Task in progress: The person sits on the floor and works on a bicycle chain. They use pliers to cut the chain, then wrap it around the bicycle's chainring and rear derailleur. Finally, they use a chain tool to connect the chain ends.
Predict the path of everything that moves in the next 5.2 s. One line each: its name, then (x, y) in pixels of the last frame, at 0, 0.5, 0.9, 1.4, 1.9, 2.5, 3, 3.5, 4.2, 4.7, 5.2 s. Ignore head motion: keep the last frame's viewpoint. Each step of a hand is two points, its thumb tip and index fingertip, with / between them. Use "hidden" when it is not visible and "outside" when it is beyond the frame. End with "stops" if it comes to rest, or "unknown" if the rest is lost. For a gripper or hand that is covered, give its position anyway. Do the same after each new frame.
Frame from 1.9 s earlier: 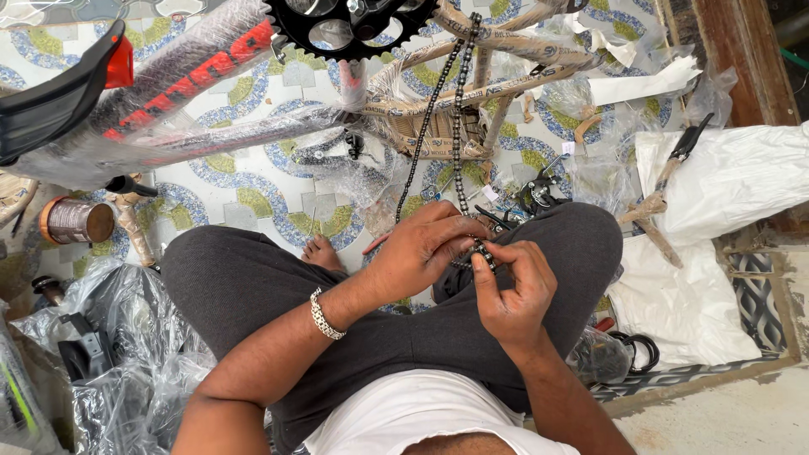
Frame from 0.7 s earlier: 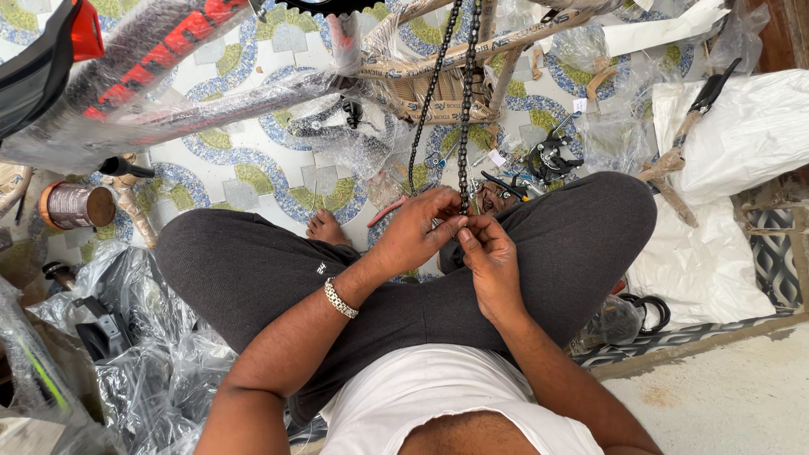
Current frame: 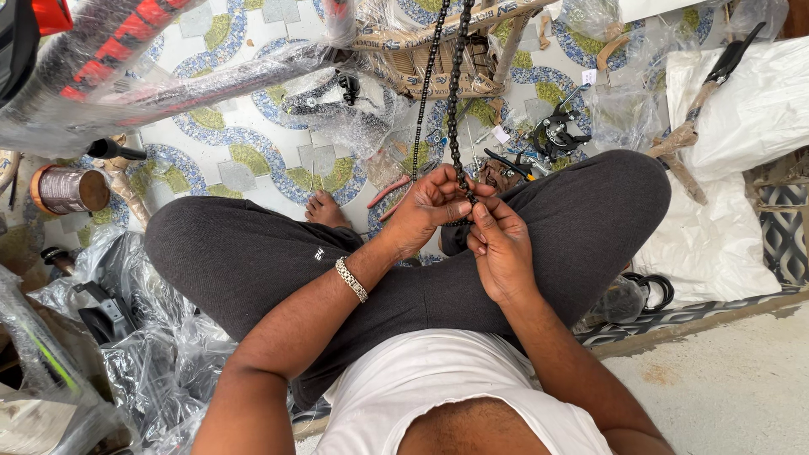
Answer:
black bicycle chain: (454, 145) (514, 138) (566, 197) (567, 198) (526, 190) (521, 188) (562, 180) (565, 184) (568, 184) (556, 182) (543, 179)
left hand: (468, 203)/(463, 190) (512, 165)/(503, 159) (586, 189)/(601, 170) (628, 187)/(654, 186) (624, 188)/(633, 193) (613, 199)/(624, 207) (618, 190)/(624, 195) (622, 189)/(626, 198) (622, 186)/(626, 194) (615, 188)/(621, 193) (610, 165)/(620, 171)
right hand: (482, 207)/(473, 196) (545, 188)/(550, 172) (617, 184)/(625, 174) (635, 196)/(642, 191) (627, 200)/(636, 196) (611, 210)/(618, 213) (657, 236)/(684, 197) (654, 230)/(659, 209) (641, 228)/(643, 214) (637, 220)/(630, 207) (592, 176)/(595, 179)

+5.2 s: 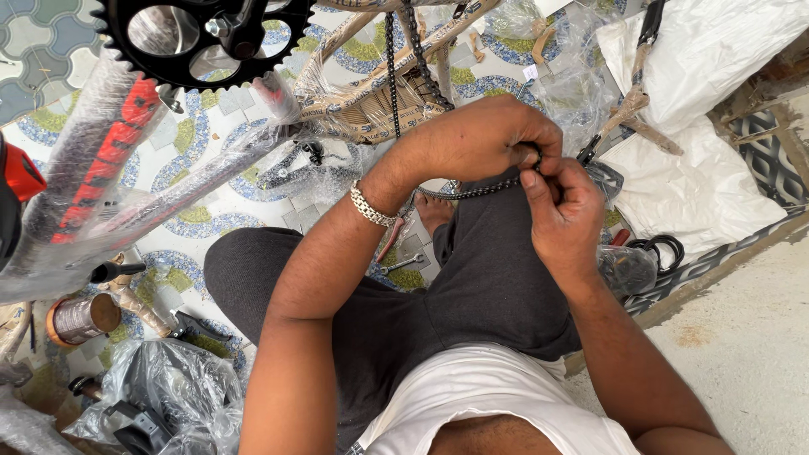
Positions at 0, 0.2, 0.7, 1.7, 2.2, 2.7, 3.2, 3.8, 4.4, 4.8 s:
black bicycle chain: (487, 190) (460, 166) (456, 119) (443, 110) (429, 87) (401, 59) (386, 77) (407, 79) stops
left hand: (536, 160)/(545, 163) (516, 107)/(528, 114) (475, 0)/outside outside unknown
right hand: (526, 173)/(533, 175) (514, 129)/(518, 133) (482, 3)/outside (446, 8)/(458, 1) outside outside outside outside outside outside

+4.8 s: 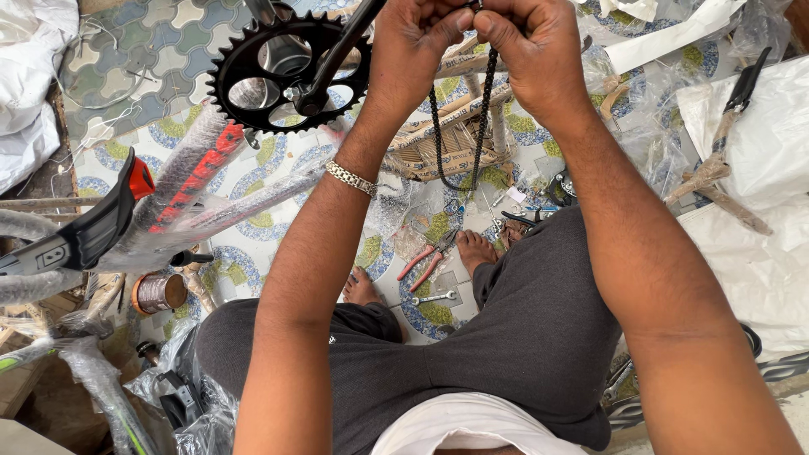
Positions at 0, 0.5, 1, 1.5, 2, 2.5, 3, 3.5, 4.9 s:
black bicycle chain: (482, 133) (468, 131) (490, 136) (476, 135) (475, 135) (455, 160) (474, 149) (467, 136) (485, 123)
left hand: (467, 15)/(466, 3) (461, 17)/outside (423, 89)/(422, 82) (455, 63)/(458, 46) (418, 104)/(420, 99) (457, 80)/(449, 74) (490, 20)/(475, 20) (483, 32)/(469, 29) (470, 42)/(460, 29)
right hand: (483, 22)/(479, 20) (480, 1)/(480, 15) outside/(527, 14) (461, 32)/(464, 27) (512, 26)/(510, 26) (482, 61)/(477, 61) (491, 37)/(480, 39) (492, 40)/(477, 47) (489, 40)/(480, 12)

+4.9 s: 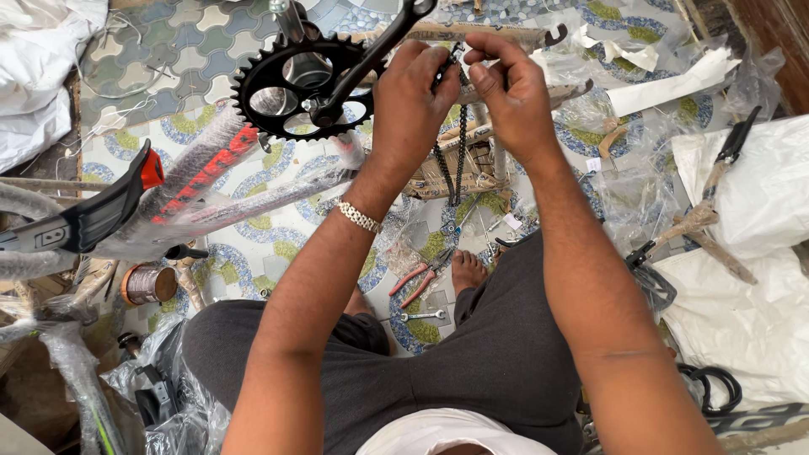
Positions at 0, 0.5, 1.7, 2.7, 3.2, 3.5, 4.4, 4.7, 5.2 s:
black bicycle chain: (460, 145) (415, 187) (416, 142) (411, 146) (410, 149) (413, 147) (424, 195) stops
left hand: (453, 67)/(445, 54) (394, 164)/(382, 156) (367, 216)/(359, 204) (365, 216)/(354, 208) (363, 222)/(356, 214) (368, 216)/(361, 206) (411, 223)/(418, 224) stops
right hand: (471, 68)/(466, 41) (424, 139)/(421, 127) (380, 209)/(372, 192) (380, 205)/(371, 189) (383, 202)/(371, 187) (381, 201)/(367, 183) (435, 231)/(432, 226) stops

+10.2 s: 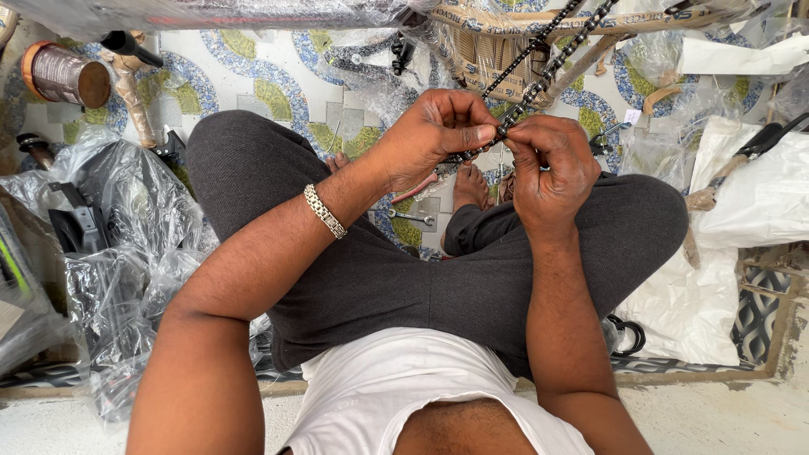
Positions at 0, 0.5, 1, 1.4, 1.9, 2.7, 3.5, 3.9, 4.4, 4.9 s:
black bicycle chain: (521, 104) (520, 103) (514, 104) (506, 102) (505, 99) (478, 73) (472, 69) stops
left hand: (493, 132)/(491, 136) (493, 134)/(487, 136) (485, 129)/(489, 121) (483, 129)/(489, 120) (478, 120)/(487, 112) (454, 103)/(450, 83) (453, 89)/(447, 70) (444, 92)/(445, 68) (439, 94)/(445, 76) (438, 97)/(437, 77)
right hand: (506, 134)/(516, 133) (506, 134)/(516, 131) (498, 131)/(511, 129) (496, 136)/(507, 130) (488, 137)/(504, 121) (465, 87)/(466, 58) (468, 73)/(468, 59) stops

